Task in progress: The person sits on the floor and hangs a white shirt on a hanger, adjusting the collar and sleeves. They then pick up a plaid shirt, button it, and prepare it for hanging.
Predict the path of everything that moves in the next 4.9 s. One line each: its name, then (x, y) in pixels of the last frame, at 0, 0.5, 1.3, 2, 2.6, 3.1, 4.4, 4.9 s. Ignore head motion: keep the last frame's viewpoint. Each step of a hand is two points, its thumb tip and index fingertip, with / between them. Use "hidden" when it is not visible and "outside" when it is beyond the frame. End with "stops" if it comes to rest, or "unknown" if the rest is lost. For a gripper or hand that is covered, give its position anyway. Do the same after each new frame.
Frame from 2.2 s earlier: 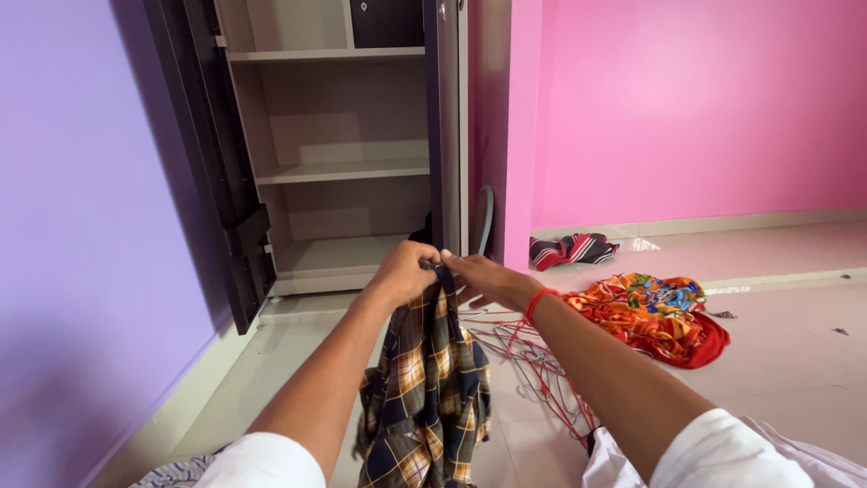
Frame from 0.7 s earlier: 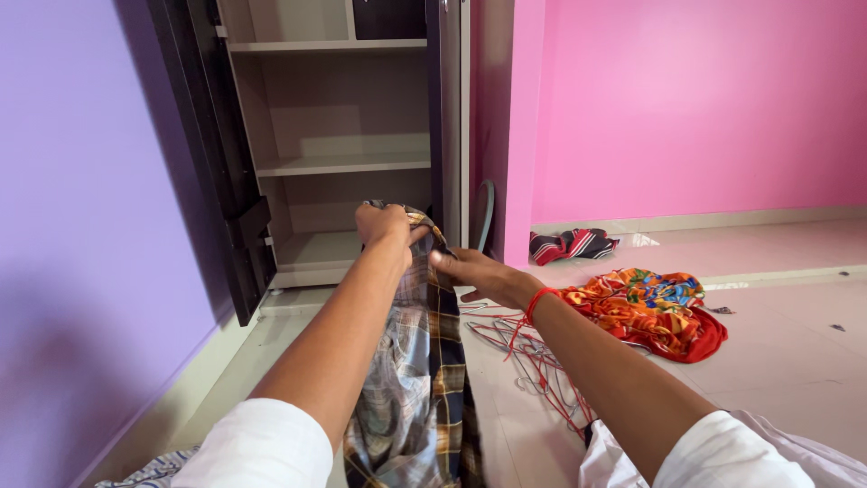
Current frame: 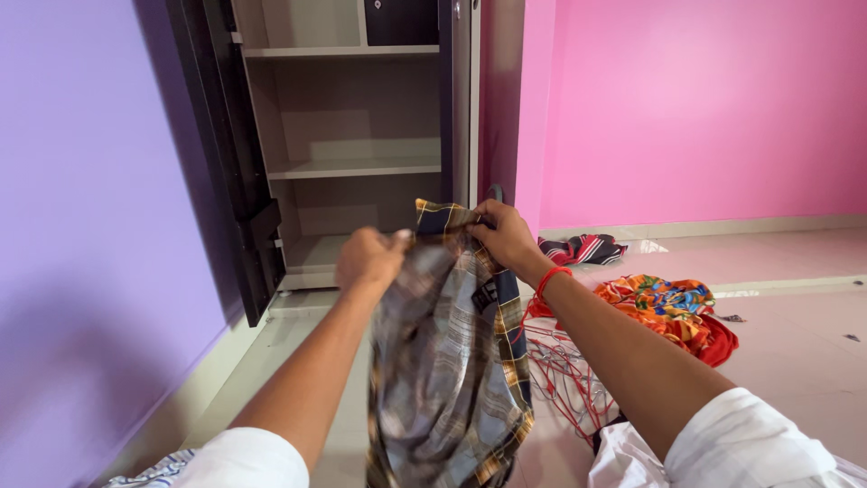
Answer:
navy and yellow plaid shirt: (450, 359) (477, 373) (445, 371) (449, 385) (455, 394) (443, 395) (467, 452) (456, 453)
left hand: (409, 235)/(384, 248) (421, 208)/(417, 213) (354, 229)/(339, 234) (393, 253)/(387, 258) (446, 266)/(441, 282) (356, 269)/(352, 270) (365, 384)/(350, 392) (408, 382)/(402, 375)
right hand: (471, 228)/(475, 221) (470, 277)/(481, 265) (537, 217)/(542, 233) (508, 239)/(513, 254) (468, 249)/(471, 247) (488, 264)/(495, 260) (521, 346)/(514, 349) (475, 343)/(483, 326)

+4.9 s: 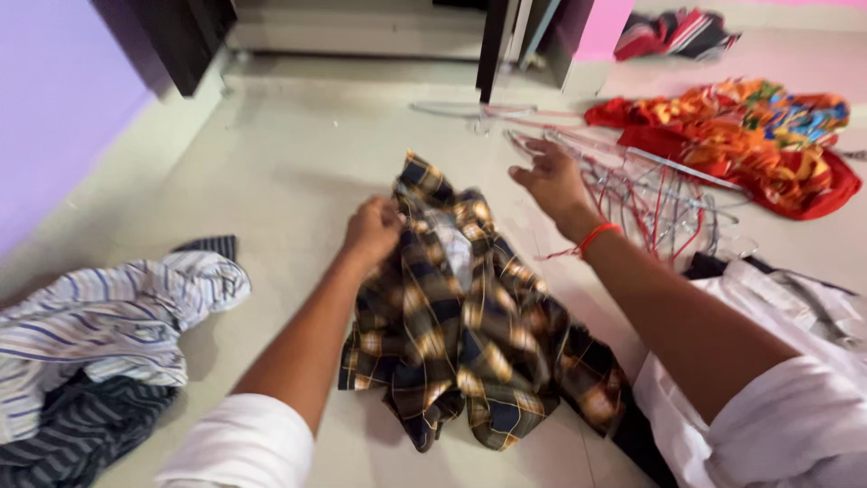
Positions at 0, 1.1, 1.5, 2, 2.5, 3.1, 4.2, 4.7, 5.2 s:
navy and yellow plaid shirt: (461, 312) (450, 333) (448, 333) (449, 329) (446, 327) (445, 326) (446, 331) stops
left hand: (402, 218)/(394, 208) (425, 331)/(416, 309) (442, 305)/(422, 300) (433, 308)/(430, 310) (437, 305)/(430, 296) (429, 297)/(427, 299) (433, 304)/(432, 308) stops
right hand: (511, 171)/(526, 146) (449, 316)/(470, 318) (460, 303)/(466, 308) (451, 289)/(466, 292) (456, 297)/(458, 296) (459, 303)/(454, 298) (446, 305)/(444, 309) (446, 307)/(442, 309) (443, 312)/(441, 314)

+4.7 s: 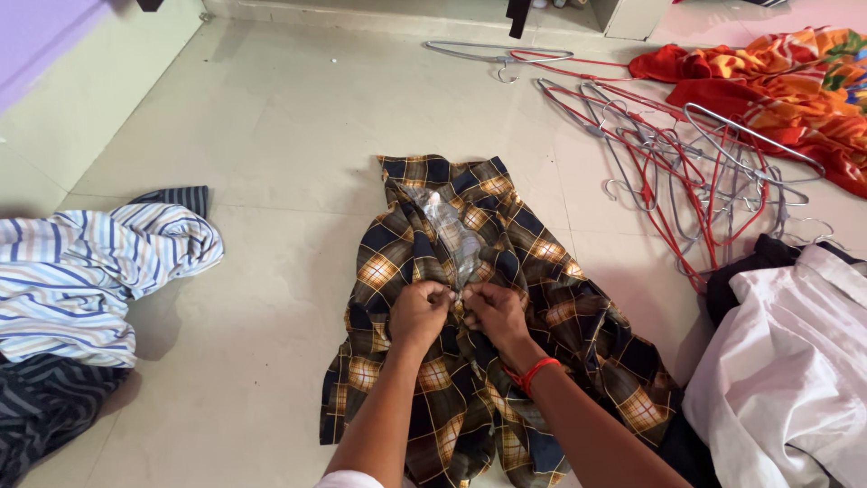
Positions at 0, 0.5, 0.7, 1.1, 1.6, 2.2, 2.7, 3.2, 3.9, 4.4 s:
navy and yellow plaid shirt: (465, 327) (464, 327) (465, 327) (463, 326) (463, 325) (463, 322) (462, 325) (464, 324) (469, 347) (470, 345)
left hand: (453, 293)/(451, 296) (451, 293)/(450, 297) (452, 292)/(452, 299) (455, 291)/(451, 295) (449, 291)/(445, 297) (451, 296)/(445, 296) (449, 295)/(445, 298) (449, 295)/(444, 285) (456, 345)/(430, 300) (436, 309)/(418, 296)
right hand: (467, 295)/(462, 296) (463, 300)/(461, 303) (462, 302)/(461, 302) (460, 300)/(460, 301) (460, 298)/(457, 299) (461, 298)/(460, 298) (465, 296)/(460, 302) (473, 291)/(471, 285) (471, 335)/(508, 301) (498, 290)/(521, 302)

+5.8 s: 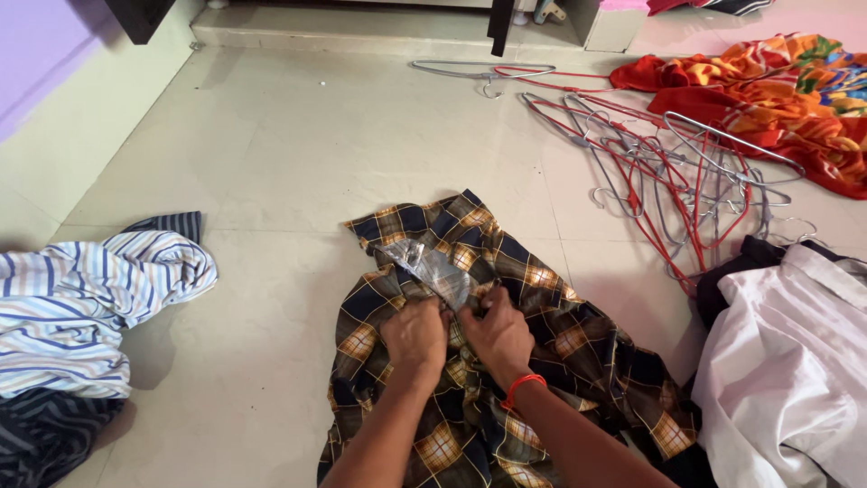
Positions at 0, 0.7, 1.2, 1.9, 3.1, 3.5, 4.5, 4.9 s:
left hand: (443, 315)/(435, 320) (447, 315)/(430, 311) (444, 317)/(434, 306) (433, 311)/(434, 309) (429, 309)/(426, 313) (429, 309)/(426, 315) (424, 304)/(424, 314) (432, 301)/(425, 314)
right hand: (466, 311)/(488, 303) (482, 304)/(491, 319) (480, 287)/(482, 296) (456, 286)/(455, 283) (452, 298)/(452, 295) (455, 305)/(452, 302) (456, 314)/(448, 299) (440, 325)/(439, 304)

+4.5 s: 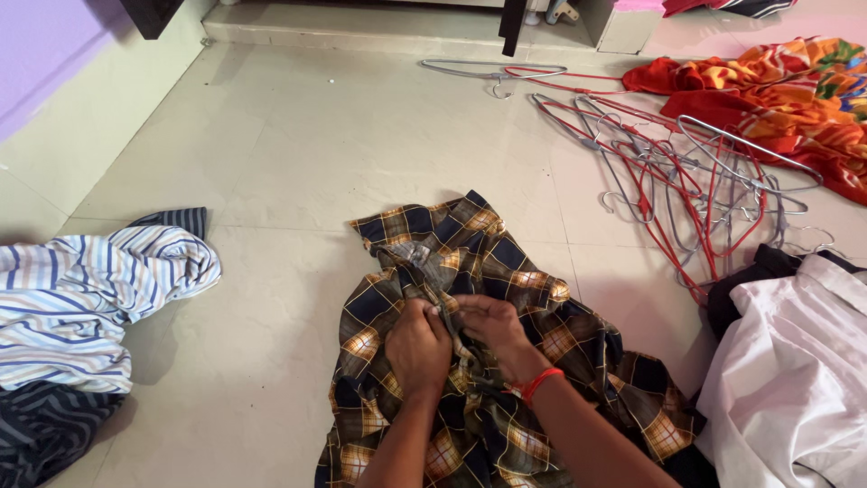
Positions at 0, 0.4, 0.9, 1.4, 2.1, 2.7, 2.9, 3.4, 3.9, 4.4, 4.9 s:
left hand: (430, 306)/(430, 317) (439, 304)/(432, 317) (424, 306)/(422, 308) (426, 307)/(419, 300) (439, 309)/(436, 307) (436, 306)/(434, 308) (436, 307)/(435, 310) (435, 307)/(434, 310) (435, 308)/(434, 312) stops
right hand: (462, 317)/(455, 302) (447, 328)/(446, 307) (453, 318)/(460, 301) (484, 323)/(476, 313) (456, 305)/(464, 303) (465, 310)/(466, 303) (464, 311)/(466, 306) (460, 316)/(460, 310) (455, 316)/(457, 312) (457, 314)/(458, 302) (459, 314)/(455, 306)

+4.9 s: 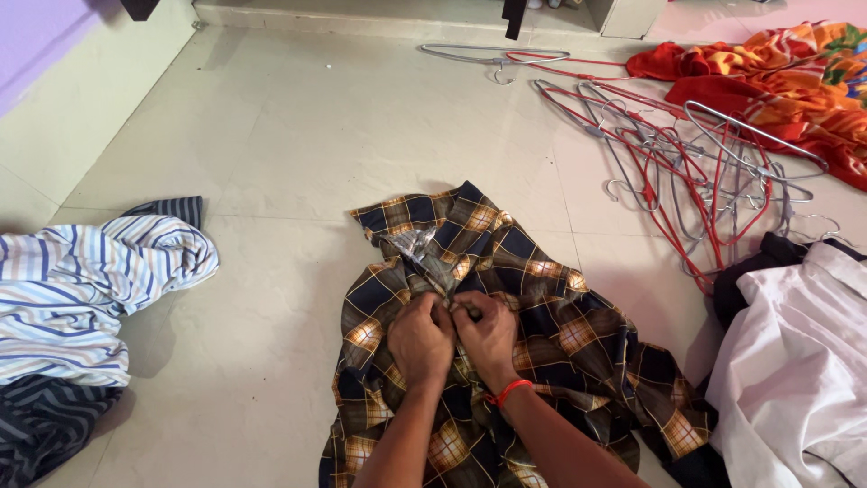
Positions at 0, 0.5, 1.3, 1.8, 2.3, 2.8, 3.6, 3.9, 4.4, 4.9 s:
left hand: (440, 306)/(437, 310) (441, 298)/(440, 304) (439, 301)/(437, 310) (439, 301)/(436, 306) (441, 300)/(443, 297) (440, 325)/(438, 291) (420, 296)/(407, 283) (430, 298)/(414, 285) stops
right hand: (461, 307)/(457, 299) (453, 307)/(457, 300) (453, 306)/(457, 306) (457, 305)/(458, 304) (450, 291)/(461, 301) (466, 314)/(472, 306) (471, 312)/(486, 311) (465, 266)/(473, 240) (461, 263)/(463, 266) (438, 269)/(454, 281)

